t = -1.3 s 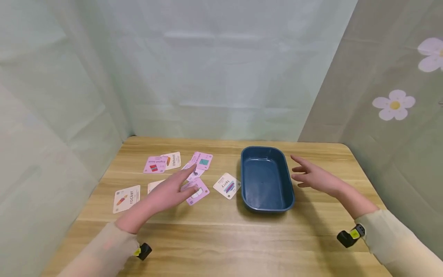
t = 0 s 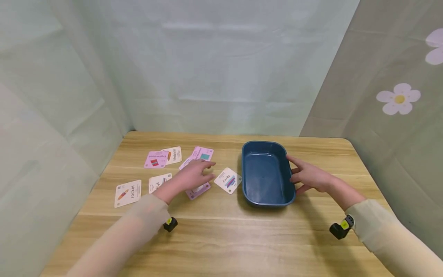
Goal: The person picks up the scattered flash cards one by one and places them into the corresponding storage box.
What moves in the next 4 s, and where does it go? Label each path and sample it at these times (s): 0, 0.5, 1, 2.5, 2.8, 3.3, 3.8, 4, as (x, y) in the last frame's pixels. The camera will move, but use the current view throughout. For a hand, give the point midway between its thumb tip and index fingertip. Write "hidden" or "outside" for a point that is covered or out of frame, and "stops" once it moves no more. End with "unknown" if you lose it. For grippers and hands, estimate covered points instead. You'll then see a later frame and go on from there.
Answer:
left hand: (208, 170) (216, 172) (219, 176) (221, 179) (219, 178) (217, 174) (216, 171) (213, 169)

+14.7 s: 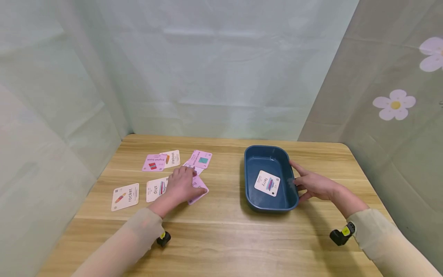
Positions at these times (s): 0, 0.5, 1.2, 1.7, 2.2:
left hand: (193, 184) (192, 182) (191, 182) (189, 178) (191, 173)

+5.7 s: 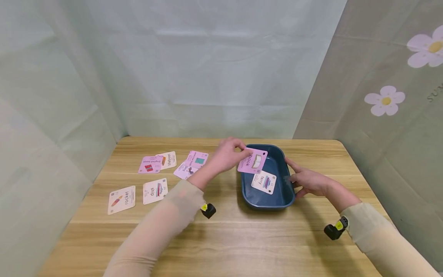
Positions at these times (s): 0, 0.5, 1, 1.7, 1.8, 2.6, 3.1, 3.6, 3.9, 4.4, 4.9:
pink book flash card: (253, 161) (260, 167) (262, 173) (264, 187) (264, 189) (264, 192) stops
left hand: (242, 153) (250, 159) (254, 165) (260, 177) (260, 178) (260, 181) (261, 179) (265, 164) (268, 158) (264, 154) unknown

